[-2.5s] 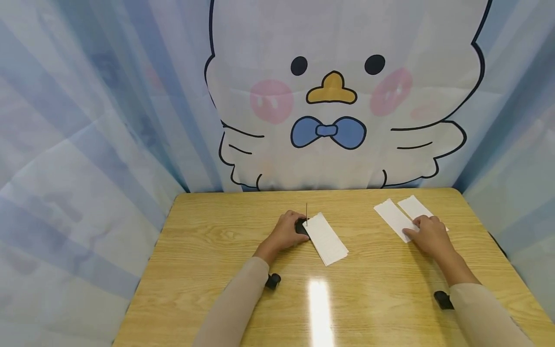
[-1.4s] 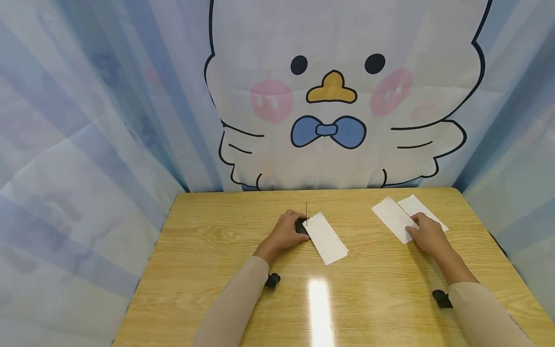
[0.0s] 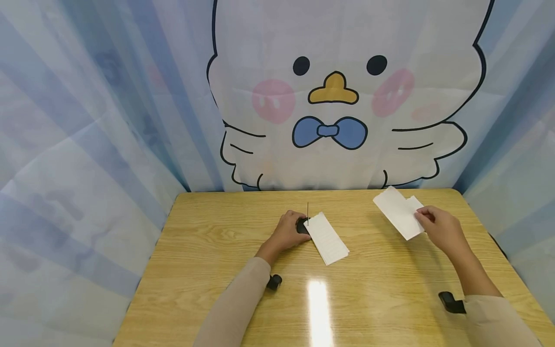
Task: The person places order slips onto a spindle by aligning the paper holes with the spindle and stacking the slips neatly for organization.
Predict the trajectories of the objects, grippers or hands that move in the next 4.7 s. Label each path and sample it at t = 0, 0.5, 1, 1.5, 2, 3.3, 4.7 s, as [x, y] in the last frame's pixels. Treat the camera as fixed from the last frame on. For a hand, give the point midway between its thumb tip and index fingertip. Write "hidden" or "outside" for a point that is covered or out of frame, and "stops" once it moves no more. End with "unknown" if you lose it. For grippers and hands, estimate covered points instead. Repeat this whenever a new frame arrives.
white paper order slip: [399, 212] [390, 208] [374, 204] [355, 200] [338, 202] [330, 211] [329, 218]
left hand: [310, 225] [308, 222] [302, 206] [302, 189] [312, 187] [311, 194] [310, 202]
right hand: [415, 213] [405, 208] [390, 204] [371, 198] [355, 200] [345, 214] [342, 220]

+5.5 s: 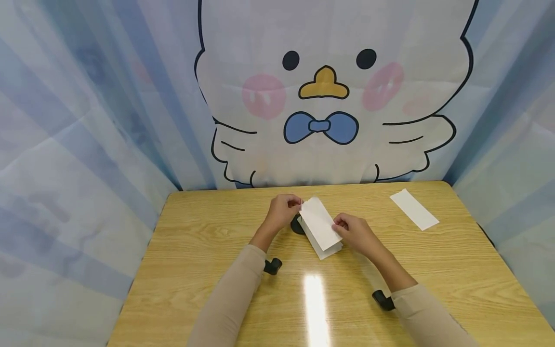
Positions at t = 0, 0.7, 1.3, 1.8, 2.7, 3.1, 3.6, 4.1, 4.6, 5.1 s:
left hand: [303, 205] [303, 211] [303, 215] [303, 215] [303, 215] [302, 214] [302, 218] stops
right hand: [334, 226] [334, 230] [334, 232] [334, 235] [337, 234] [356, 225] [392, 211] [421, 209] [426, 210] [427, 216]

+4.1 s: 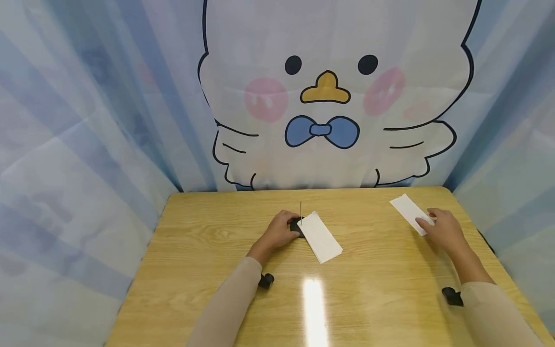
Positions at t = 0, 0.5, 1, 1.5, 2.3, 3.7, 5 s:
white paper order slip: [413, 214] [413, 214] [413, 215] [412, 214] [416, 210] [404, 206] [361, 185]
left hand: [301, 223] [301, 223] [301, 224] [301, 223] [301, 223] [301, 223] [297, 188]
right hand: [421, 213] [426, 215] [427, 221] [425, 223] [425, 221] [413, 210] [374, 190]

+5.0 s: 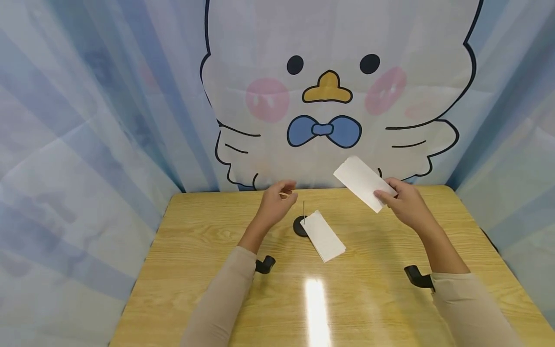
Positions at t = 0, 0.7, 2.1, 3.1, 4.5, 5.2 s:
white paper order slip: [364, 183] [341, 184] [327, 200] [327, 208] [326, 211] [326, 213]
left hand: [299, 187] [313, 172] [308, 184] [306, 194] stops
right hand: [377, 189] [354, 190] [339, 209] [337, 216] stops

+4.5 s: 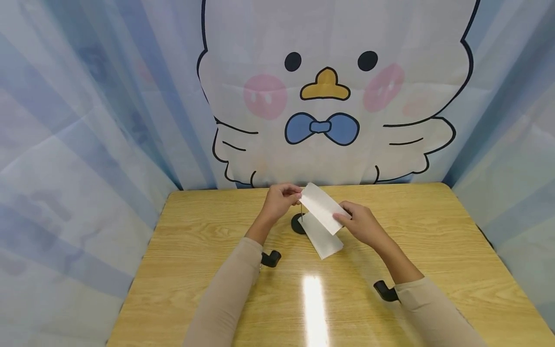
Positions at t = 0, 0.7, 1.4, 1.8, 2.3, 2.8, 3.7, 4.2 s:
white paper order slip: [323, 208] [324, 211] [321, 218] [320, 222] [320, 226] [320, 230] stops
left hand: [304, 193] [304, 196] [304, 200] [304, 204] [304, 208] [304, 213] stops
right hand: [335, 215] [334, 217] [335, 223] [334, 225] [334, 229] [334, 232] [336, 238] [336, 237]

